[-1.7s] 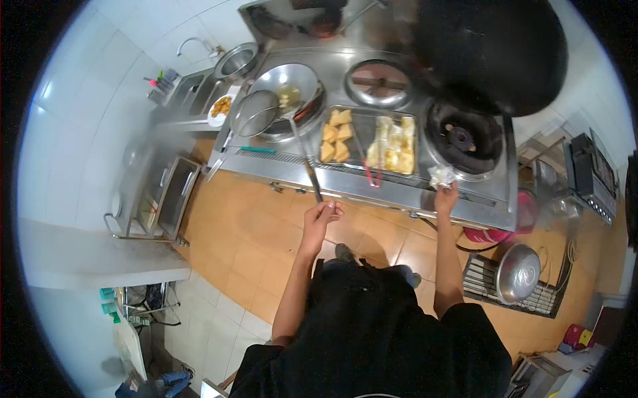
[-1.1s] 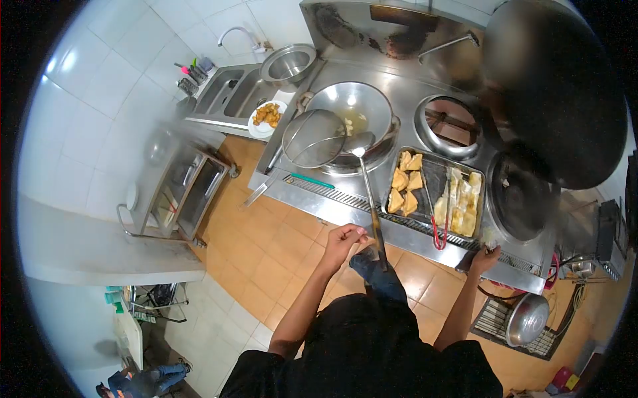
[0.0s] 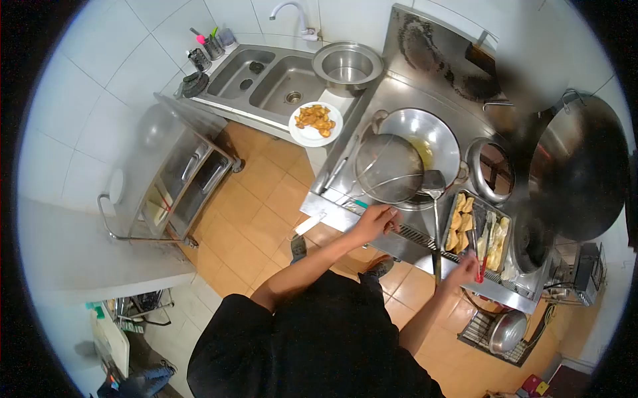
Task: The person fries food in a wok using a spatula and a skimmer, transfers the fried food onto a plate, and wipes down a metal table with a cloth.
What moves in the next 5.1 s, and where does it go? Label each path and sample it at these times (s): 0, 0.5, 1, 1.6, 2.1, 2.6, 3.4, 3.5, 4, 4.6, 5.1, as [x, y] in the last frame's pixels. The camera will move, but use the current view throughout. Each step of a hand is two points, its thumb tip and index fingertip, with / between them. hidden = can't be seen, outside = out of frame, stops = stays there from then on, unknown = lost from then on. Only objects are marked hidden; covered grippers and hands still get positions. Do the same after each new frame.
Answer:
wire mesh skimmer: [389, 168] [389, 168] [389, 168] [389, 168] [394, 165] [409, 108] [422, 120] [421, 118] [421, 124] [425, 131] [427, 132]
metal spatula with wooden handle: [437, 221] [437, 221] [437, 221] [437, 221] [433, 221] [466, 189] [468, 179] [472, 175] [456, 179] [451, 181] [454, 169]
small batch of fried food pieces: [414, 158] [414, 158] [414, 158] [414, 158] [414, 158] [414, 158] [414, 158] [414, 158] [414, 158] [419, 145] [420, 146]
left hand: [397, 210]/[399, 220] [334, 172]/[338, 160] [349, 214]/[363, 191] [318, 233]/[310, 212] [324, 227]/[314, 223] [334, 184]/[323, 183] [351, 186]/[341, 187] [351, 185]/[341, 187] [353, 182]/[342, 183] [357, 185]/[345, 185] [355, 192]/[342, 194]
right hand: [470, 252]/[467, 251] [317, 195]/[321, 187] [360, 207]/[358, 185] [433, 272]/[452, 265] [438, 276]/[445, 269] [474, 248]/[480, 229] [502, 200]/[498, 190] [507, 187]/[502, 180] [497, 182]/[488, 185] [483, 199]/[477, 193] [478, 198]/[477, 187]

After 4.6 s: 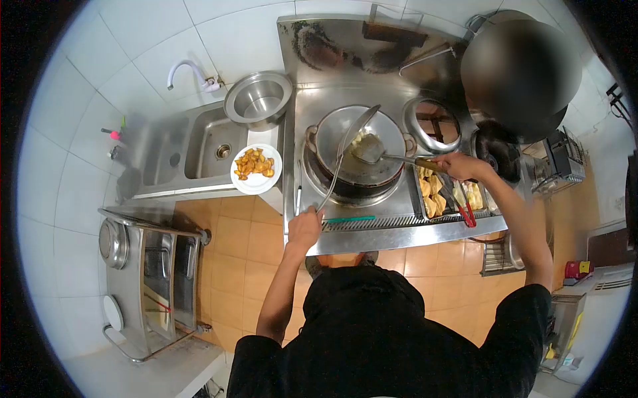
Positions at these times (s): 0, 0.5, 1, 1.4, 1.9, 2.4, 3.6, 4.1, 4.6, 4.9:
wire mesh skimmer: [358, 127] [361, 127] [345, 126] [343, 132] [357, 131] [366, 137] [354, 172] stops
metal spatula with wooden handle: [404, 159] [402, 149] [409, 144] [406, 145] [407, 145] [425, 173] [404, 173] [402, 172] [397, 171] [391, 170]
left hand: [323, 209]/[312, 214] [325, 218]/[314, 224] [320, 222]/[312, 231] [333, 223]/[322, 232] [348, 221]/[338, 231] [338, 225]/[327, 231] [317, 253]/[306, 246] [312, 250]/[302, 244] stops
right hand: [441, 163]/[432, 159] [436, 164]/[431, 154] [442, 177]/[438, 165] [434, 183]/[434, 169] [422, 197]/[426, 190] [429, 227]/[435, 220] [411, 223]/[420, 214] [413, 218]/[421, 209] [412, 214]/[420, 205] [408, 215]/[414, 205]

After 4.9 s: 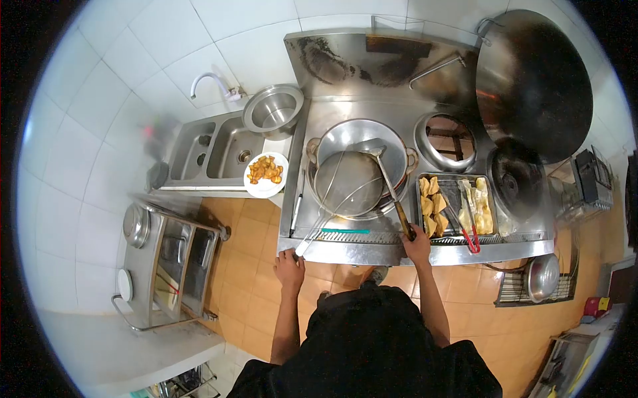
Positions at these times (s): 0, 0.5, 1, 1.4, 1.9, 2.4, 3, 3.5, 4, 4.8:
wire mesh skimmer: [348, 183] [348, 183] [348, 183] [348, 183] [348, 183] [348, 183] [348, 183] [347, 184] [349, 176] [334, 138]
metal spatula with wooden handle: [389, 185] [388, 186] [388, 185] [395, 180] [400, 177] [396, 175] [399, 176] [407, 182] [403, 198] [403, 182]
left hand: [300, 256]/[293, 248] [299, 258]/[290, 251] [294, 253]/[290, 248] [288, 254]/[287, 254] [316, 261]/[316, 260] [334, 274]/[325, 277] [309, 251]/[299, 240] [306, 245]/[298, 240] [298, 227]/[293, 228] [307, 218]/[301, 226]
right hand: [402, 233]/[411, 223] [400, 232]/[409, 223] [400, 234]/[408, 226] [404, 233]/[408, 225] [409, 228]/[414, 222] [410, 228]/[414, 221] [410, 230]/[413, 225] [405, 238]/[407, 239] [389, 253]/[388, 259] [409, 235]/[412, 236]

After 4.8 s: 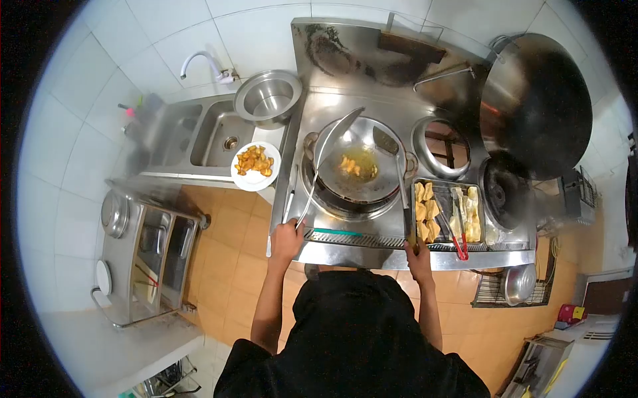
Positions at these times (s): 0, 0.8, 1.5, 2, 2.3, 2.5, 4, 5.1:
metal spatula with wooden handle: [403, 188] [410, 184] [398, 197] [399, 193] [403, 193] [394, 192] [375, 192] [396, 182]
right hand: [405, 241]/[407, 242] [414, 239]/[419, 224] [410, 242]/[414, 220] [408, 254]/[413, 231] [405, 248]/[411, 228] [393, 240]/[401, 220] [397, 224]/[393, 213] [394, 232]/[403, 213]

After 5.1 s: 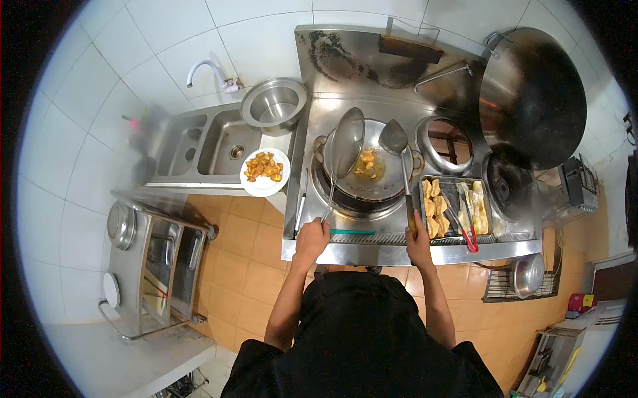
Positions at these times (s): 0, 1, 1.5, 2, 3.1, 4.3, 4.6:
metal spatula with wooden handle: [406, 179] [391, 194] [388, 193] [385, 196] [405, 185] [422, 176] [423, 181]
left hand: [327, 219]/[320, 225] [332, 219]/[325, 225] [327, 220]/[320, 226] [323, 220]/[317, 226] [333, 221]/[326, 226] [321, 201]/[312, 214] [320, 197]/[312, 209]
right hand: [407, 227]/[414, 209] [404, 252]/[407, 228] [401, 252]/[405, 228] [395, 254]/[399, 231] [412, 245]/[417, 225] [434, 230]/[438, 208] [431, 234]/[433, 212]

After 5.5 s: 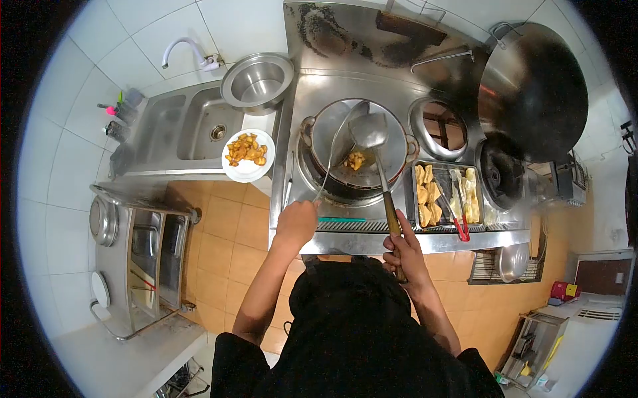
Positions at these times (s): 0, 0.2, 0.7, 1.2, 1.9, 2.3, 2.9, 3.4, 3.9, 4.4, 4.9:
wire mesh skimmer: [349, 133] [349, 133] [354, 136] [345, 142] [347, 140] [354, 139] [343, 151] [349, 148] [346, 136] [361, 134] [364, 140]
metal spatula with wooden handle: [382, 175] [397, 168] [424, 157] [420, 152] [425, 164] [408, 161] [406, 141] [412, 142] [412, 148] [420, 149] [406, 158]
small batch of fried food pieces: [355, 160] [355, 160] [355, 160] [355, 160] [355, 160] [352, 153] [342, 140] [361, 145] [356, 126] [365, 125] [361, 137]
left hand: [318, 203]/[307, 213] [316, 199]/[305, 210] [314, 180]/[296, 191] [317, 196]/[303, 208] [318, 198]/[308, 210] [322, 197]/[311, 206] [316, 193]/[307, 214] [314, 201]/[313, 222] [323, 210]/[329, 230] [340, 212]/[342, 232] [339, 214]/[339, 233]
right hand: [393, 236]/[397, 212] [401, 231]/[410, 204] [461, 194]/[452, 169] [465, 176]/[450, 152] [472, 152]/[454, 148] [457, 152]/[439, 150] [465, 142]/[439, 133] [473, 180]/[459, 153] [431, 214]/[436, 191] [431, 219]/[438, 196] [418, 228]/[424, 204]

